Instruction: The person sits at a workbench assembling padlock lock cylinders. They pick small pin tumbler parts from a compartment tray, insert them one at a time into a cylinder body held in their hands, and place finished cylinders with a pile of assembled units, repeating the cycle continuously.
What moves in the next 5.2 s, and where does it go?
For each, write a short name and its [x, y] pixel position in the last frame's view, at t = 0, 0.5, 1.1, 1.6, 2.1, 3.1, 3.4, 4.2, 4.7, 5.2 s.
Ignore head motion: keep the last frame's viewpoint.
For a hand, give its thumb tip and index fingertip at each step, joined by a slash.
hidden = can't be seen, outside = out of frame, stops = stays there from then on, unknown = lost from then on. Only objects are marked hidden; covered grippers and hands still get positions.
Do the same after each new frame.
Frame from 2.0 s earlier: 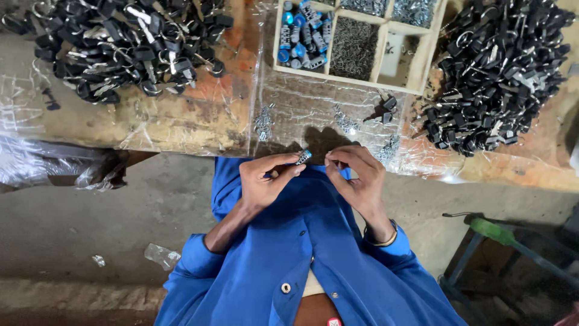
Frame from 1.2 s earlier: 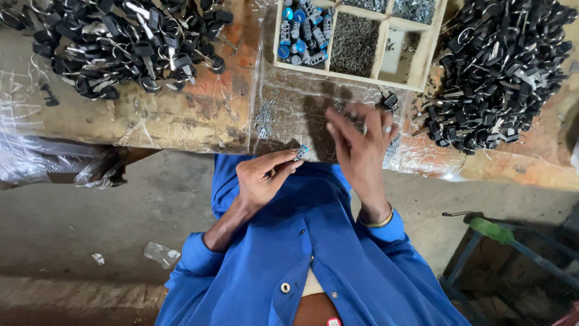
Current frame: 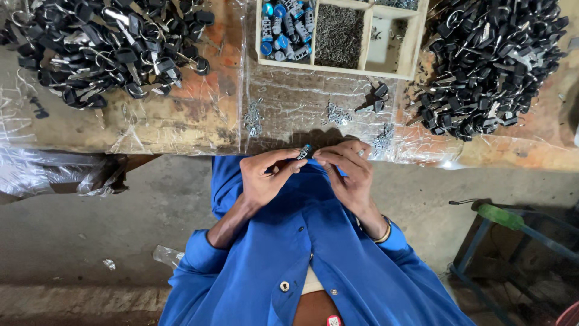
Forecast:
blue-capped lock cylinder: [305, 152] [308, 155] [304, 154] [301, 154] [303, 154] [305, 154] [298, 152] [301, 154] [312, 169] [312, 154]
black-headed keys on a ring: [376, 98] [376, 98] [376, 98] [376, 98] [376, 98] [376, 98] [376, 98] [376, 98] [376, 98] [356, 150]
left hand: [300, 165]/[295, 152] [303, 167]/[300, 157] [298, 165]/[294, 153] [297, 164]/[291, 153] [293, 165]/[293, 152] [296, 165]/[295, 157] [289, 163]/[288, 152] [294, 166]/[294, 159] [312, 177]/[312, 164] [306, 156]/[309, 145]
right hand: [319, 160]/[318, 155] [317, 168]/[318, 161] [352, 165]/[372, 146] [341, 172]/[344, 166] [306, 163]/[313, 150] [310, 166]/[310, 154] [320, 164]/[322, 145] [305, 165]/[313, 150] [359, 127]/[370, 112] [347, 157]/[350, 142]

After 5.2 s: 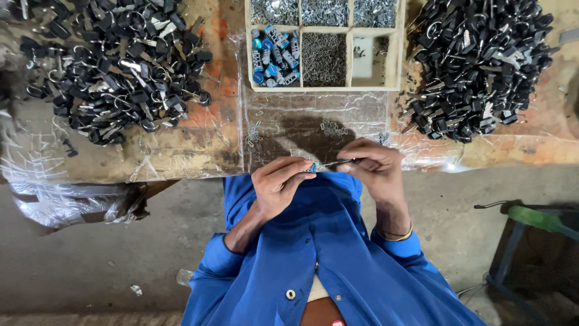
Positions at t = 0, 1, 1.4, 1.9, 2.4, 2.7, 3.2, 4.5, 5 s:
blue-capped lock cylinder: hidden hidden hidden hidden hidden [292, 59] [295, 56] [303, 61] [306, 60]
black-headed keys on a ring: hidden hidden hidden hidden hidden hidden [419, 69] [381, 99] [364, 94]
left hand: [306, 171]/[307, 161] [308, 179]/[304, 168] [302, 174]/[300, 161] [272, 79]/[266, 60] [284, 70]/[269, 56] [304, 72]/[292, 53] [303, 67]/[302, 48] [307, 69]/[305, 52] [302, 67]/[304, 50]

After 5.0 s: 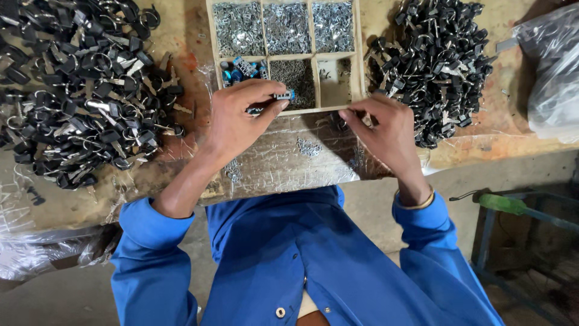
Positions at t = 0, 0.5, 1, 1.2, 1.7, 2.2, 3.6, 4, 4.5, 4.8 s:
blue-capped lock cylinder: [285, 95] [280, 81] [280, 71] [282, 76] [277, 72] [279, 74] stops
left hand: [282, 102]/[282, 87] [276, 90]/[273, 72] [277, 81]/[273, 66] [277, 83]/[273, 70] [277, 84]/[272, 66] [278, 85]/[275, 68] [279, 86]/[276, 76] stops
right hand: [344, 112]/[351, 109] [298, 83]/[301, 76] [295, 66]/[293, 60] [295, 69]/[292, 63] [294, 74]/[289, 64] [291, 76]/[288, 67] [291, 75]/[287, 65] [291, 77]/[288, 69] stops

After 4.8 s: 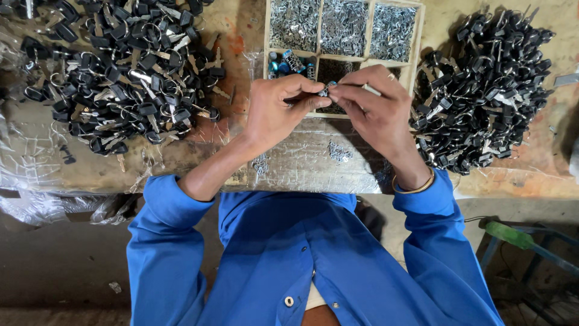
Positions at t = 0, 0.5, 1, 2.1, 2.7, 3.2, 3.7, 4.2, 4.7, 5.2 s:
right hand: [337, 95]/[337, 88] [334, 99]/[329, 91] [332, 99]/[329, 90] [337, 93]/[334, 86] [345, 81]/[350, 78] [338, 90]/[335, 81] [340, 93]/[338, 82] [342, 88]/[342, 79] [342, 89]/[341, 80] [368, 85]/[352, 61]

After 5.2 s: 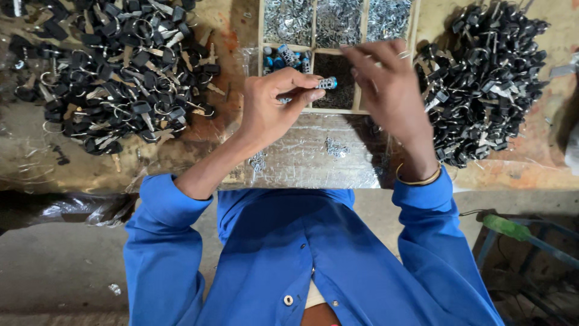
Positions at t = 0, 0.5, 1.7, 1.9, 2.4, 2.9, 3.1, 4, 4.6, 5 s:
blue-capped lock cylinder: [327, 83] [321, 94] [303, 200] [303, 198] [309, 197] [312, 199] [312, 201] [313, 199] [313, 204] [309, 201]
left hand: [317, 91]/[315, 84] [313, 103]/[307, 94] [299, 207]/[296, 196] [299, 206]/[296, 194] [306, 206]/[301, 197] [307, 209]/[305, 201] [308, 209]/[304, 201] [309, 210]/[304, 200] [308, 213]/[305, 205] [307, 211]/[301, 201]
right hand: [363, 78]/[347, 54] [372, 142]/[390, 142] [348, 206]/[362, 186] [345, 206]/[358, 191] [336, 202]/[337, 198] [319, 209]/[321, 203] [342, 209]/[346, 199] [323, 208]/[325, 205] [332, 204]/[335, 190] [335, 209]/[343, 196]

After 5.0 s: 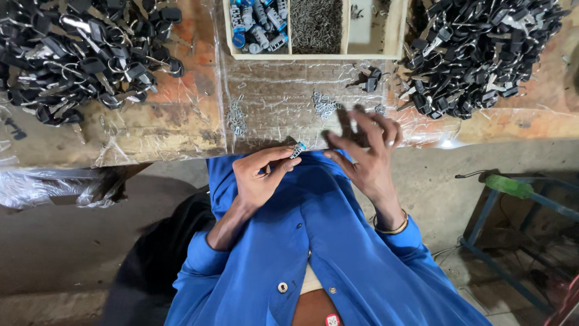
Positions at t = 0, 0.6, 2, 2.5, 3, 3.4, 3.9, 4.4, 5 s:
blue-capped lock cylinder: [297, 150] [299, 149] [298, 150] [300, 149] [303, 148] [297, 149] [291, 147] [285, 145] [253, 142]
left hand: [295, 162]/[288, 151] [295, 160]/[289, 149] [295, 160]/[290, 148] [297, 159]/[290, 148] [297, 161]/[295, 152] [291, 160]/[287, 149] [290, 158]/[284, 147] [279, 157]/[274, 148] [254, 155]/[246, 146]
right hand: [326, 156]/[332, 139] [308, 155]/[312, 145] [361, 138]/[367, 137] [343, 146]/[346, 142] [309, 158]/[316, 152] [317, 146]/[327, 128] [304, 159]/[301, 151] [289, 156]/[287, 145] [278, 154]/[276, 133]

